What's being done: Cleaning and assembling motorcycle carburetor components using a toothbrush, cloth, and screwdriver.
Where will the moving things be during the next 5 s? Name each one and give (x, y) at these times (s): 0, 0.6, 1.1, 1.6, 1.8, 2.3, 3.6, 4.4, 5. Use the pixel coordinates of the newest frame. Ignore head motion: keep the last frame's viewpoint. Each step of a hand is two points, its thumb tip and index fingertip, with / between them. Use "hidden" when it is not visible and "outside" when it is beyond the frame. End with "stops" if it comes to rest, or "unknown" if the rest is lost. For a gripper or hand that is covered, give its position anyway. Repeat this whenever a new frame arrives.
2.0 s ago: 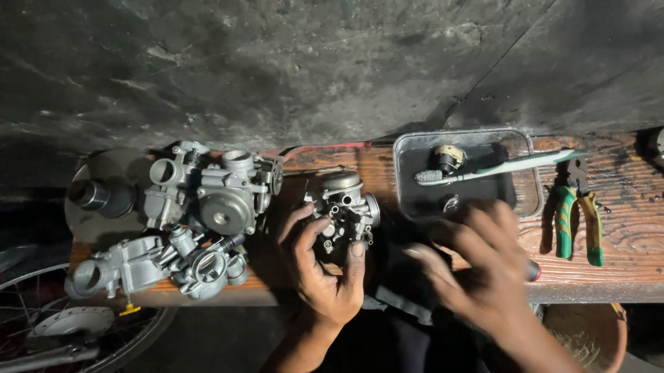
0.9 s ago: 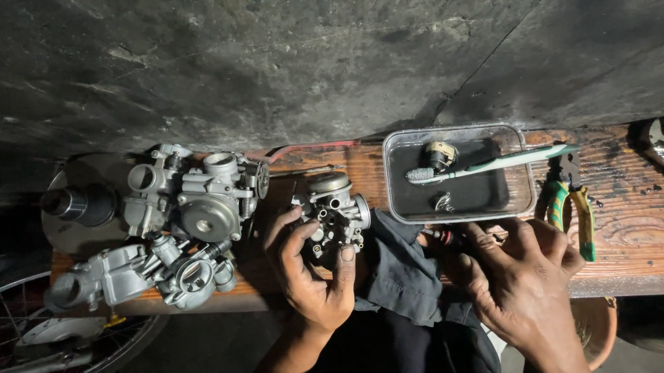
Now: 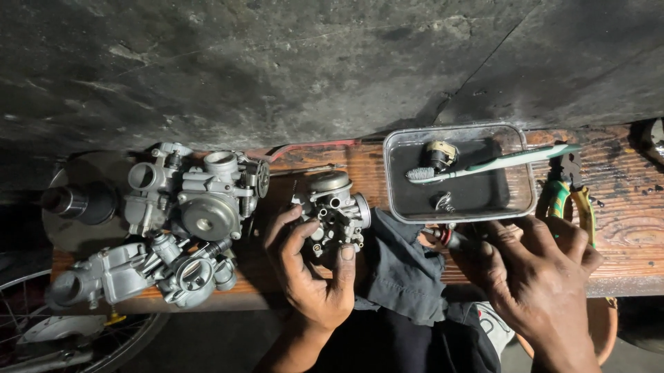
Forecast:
small brass carburetor jet: hidden hidden hidden hidden (504, 225) hidden hidden (423, 247) (410, 262)
right hand: (492, 251)/(489, 222) (501, 248)/(503, 223) (510, 244)/(501, 228) (515, 242)/(510, 220) (524, 248)/(517, 235) (413, 305)/(405, 274) (413, 273)/(413, 258) (436, 289)/(435, 246) (431, 279)/(420, 257)

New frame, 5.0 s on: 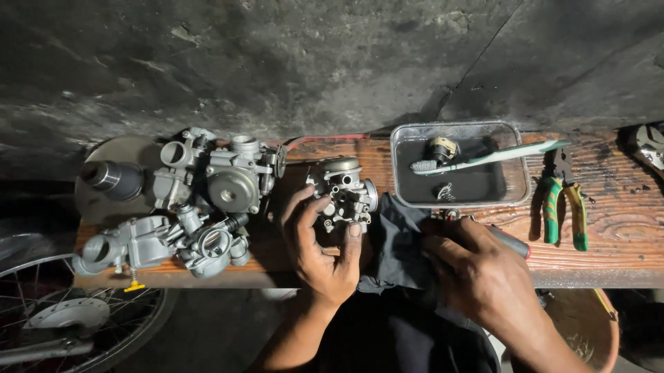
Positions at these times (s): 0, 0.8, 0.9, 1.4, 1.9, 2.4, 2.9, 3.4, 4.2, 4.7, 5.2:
red and black screwdriver: (468, 228) (468, 228) (468, 228) (468, 228) (468, 228) (468, 228) (468, 228) (468, 228) (509, 257) (538, 252) (521, 203)
small brass carburetor jet: (412, 240) (390, 254) (386, 254) (341, 206) (350, 194) hidden hidden hidden hidden hidden hidden
left hand: (354, 226)/(326, 200) (384, 270)/(388, 265) (380, 266)/(384, 264) (339, 217)/(338, 209) (346, 201)/(347, 194) (342, 197)/(354, 190) (348, 201)/(339, 181) (375, 230)/(313, 176) (374, 216)/(313, 164) (380, 213)/(322, 166) (382, 210)/(325, 163)
right hand: (432, 261)/(422, 241) (396, 253)/(394, 255) (394, 255)/(391, 256) (393, 257)/(387, 240) (404, 252)/(399, 239) (404, 251)/(398, 237) (432, 272)/(426, 254) (497, 273)/(520, 236) (539, 289)/(577, 273) (579, 257)/(609, 264) (580, 211)/(622, 180)

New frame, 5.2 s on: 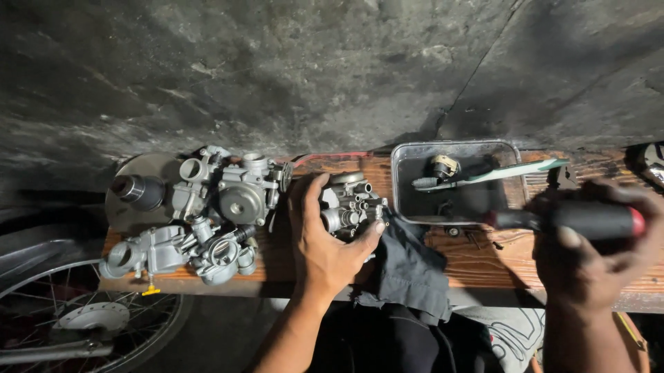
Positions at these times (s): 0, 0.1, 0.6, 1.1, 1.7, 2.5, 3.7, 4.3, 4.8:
red and black screwdriver: (514, 220) (497, 212) (469, 188) (467, 184) (470, 199) stops
left hand: (378, 224)/(324, 179) (379, 224)/(325, 179) (378, 223)/(328, 179) (377, 222)/(330, 184) (380, 219)/(334, 183) (382, 221)/(335, 185) (385, 214)/(342, 182) stops
right hand: (571, 228)/(614, 198) (554, 218)/(594, 184) (513, 188)/(547, 144) (513, 184)/(542, 142) (513, 211)/(569, 163) (537, 217)/(548, 169) (529, 199)/(563, 150) (528, 206)/(564, 149) (532, 202)/(556, 152)

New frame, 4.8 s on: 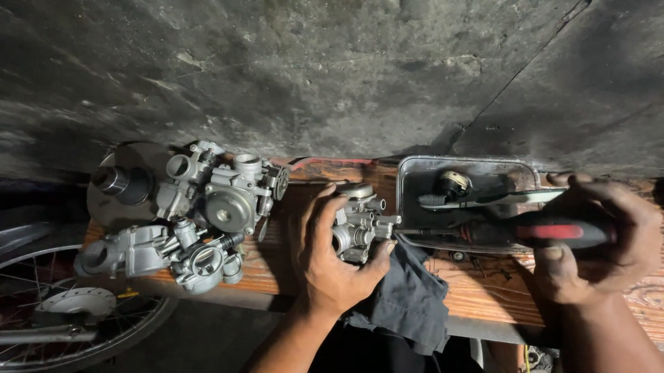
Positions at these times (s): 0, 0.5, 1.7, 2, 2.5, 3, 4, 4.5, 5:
right hand: (557, 242)/(590, 187) (566, 253)/(596, 189) (553, 243)/(579, 201) (561, 254)/(579, 199) (542, 239)/(583, 194) (543, 237)/(585, 195) (543, 242)/(578, 199) (555, 241)/(576, 201) (551, 244)/(583, 195)

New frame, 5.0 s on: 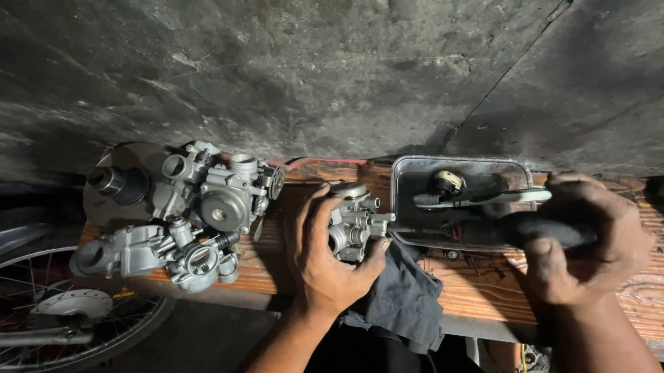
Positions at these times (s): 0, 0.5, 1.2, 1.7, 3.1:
right hand: (540, 240)/(572, 192) (554, 254)/(579, 196) (540, 241)/(569, 204) (556, 250)/(569, 236) (555, 227)/(578, 200)

